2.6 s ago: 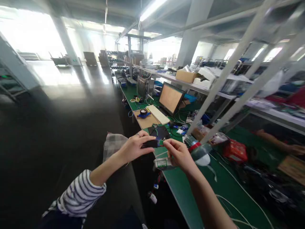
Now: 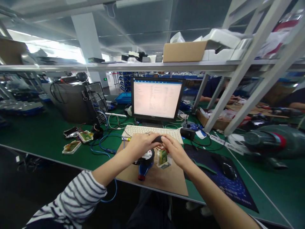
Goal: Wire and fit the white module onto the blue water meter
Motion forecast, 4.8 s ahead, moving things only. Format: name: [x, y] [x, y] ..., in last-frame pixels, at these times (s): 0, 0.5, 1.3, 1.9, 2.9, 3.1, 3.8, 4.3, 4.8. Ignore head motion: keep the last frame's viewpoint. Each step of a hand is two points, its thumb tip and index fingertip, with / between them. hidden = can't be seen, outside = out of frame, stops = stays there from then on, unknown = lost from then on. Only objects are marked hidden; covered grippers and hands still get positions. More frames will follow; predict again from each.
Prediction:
green and black pliers: [201, 167] [201, 167] [201, 167] [201, 167] [191, 125] hidden hidden hidden [174, 120]
left hand: [158, 144]/[158, 135] [149, 134]/[153, 128] [137, 146]/[132, 133] [139, 147]/[137, 144] [150, 150]/[144, 136] stops
right hand: [161, 138]/[159, 142] [166, 138]/[167, 143] [150, 135]/[150, 137] [150, 141]/[148, 144] [183, 135]/[186, 139] unknown

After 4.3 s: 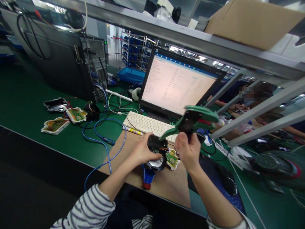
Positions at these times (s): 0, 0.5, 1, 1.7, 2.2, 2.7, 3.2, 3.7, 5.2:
white module with circuit board and wires: [172, 160] [172, 160] [172, 160] [172, 159] [164, 143] [157, 147] stops
blue water meter: [154, 162] [154, 162] [154, 164] [155, 167] stops
green and black pliers: hidden [203, 125] [196, 169] [198, 174] stops
left hand: [160, 156]/[153, 134] [160, 155]/[152, 134] [161, 157]/[153, 135] [167, 147]/[166, 150] [152, 140]/[148, 136] [155, 152]/[148, 132] [157, 151]/[151, 136] stops

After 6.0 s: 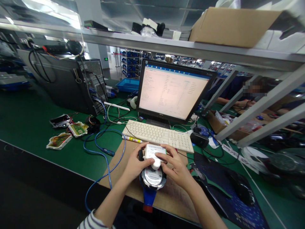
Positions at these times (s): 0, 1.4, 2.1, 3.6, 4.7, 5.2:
blue cable with probe plug: [109, 152] [109, 152] [109, 152] [108, 154] [153, 138] [156, 140]
left hand: [153, 159]/[148, 144] [153, 159]/[148, 144] [153, 159]/[148, 144] [110, 144]/[107, 153] [154, 142]/[149, 130] [155, 145]/[152, 133]
right hand: [163, 164]/[156, 156] [163, 164]/[156, 156] [163, 164]/[156, 156] [164, 162]/[160, 149] stops

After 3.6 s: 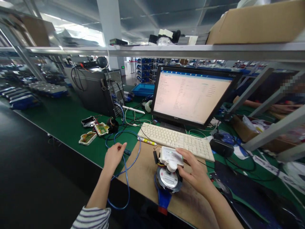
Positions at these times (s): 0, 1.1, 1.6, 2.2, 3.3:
blue cable with probe plug: [126, 152] [169, 140] [172, 142] [170, 144] [169, 145]
black computer mouse: [285, 213] [285, 213] [285, 213] [285, 213] [271, 201]
left hand: [127, 143]/[124, 151] [170, 144]/[164, 132] [171, 147]/[168, 135] [168, 150]/[166, 138] [167, 150]/[166, 141]
right hand: [179, 165]/[176, 152] [180, 166]/[176, 151] [180, 165]/[176, 150] [198, 171]/[210, 148] [267, 204]/[265, 189]

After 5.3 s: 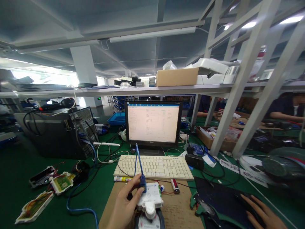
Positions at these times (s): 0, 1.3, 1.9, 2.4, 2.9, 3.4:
blue cable with probe plug: [142, 183] [143, 182] [143, 182] [143, 182] [143, 182] [124, 174]
left hand: [142, 188]/[141, 176] [142, 189]/[141, 176] [141, 188]/[140, 176] [141, 189]/[140, 176] [141, 188]/[141, 176] [125, 183]/[120, 170]

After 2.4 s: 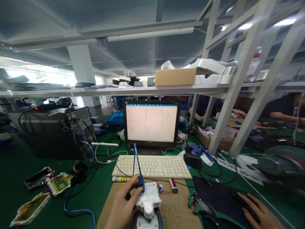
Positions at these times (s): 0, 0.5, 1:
blue cable with probe plug: [141, 182] [141, 182] [122, 174]
left hand: [139, 189]/[139, 176] [139, 188]/[139, 176] [123, 183]/[118, 170]
right hand: [246, 208]/[238, 194] [244, 207]/[238, 194] [244, 211]/[244, 191]

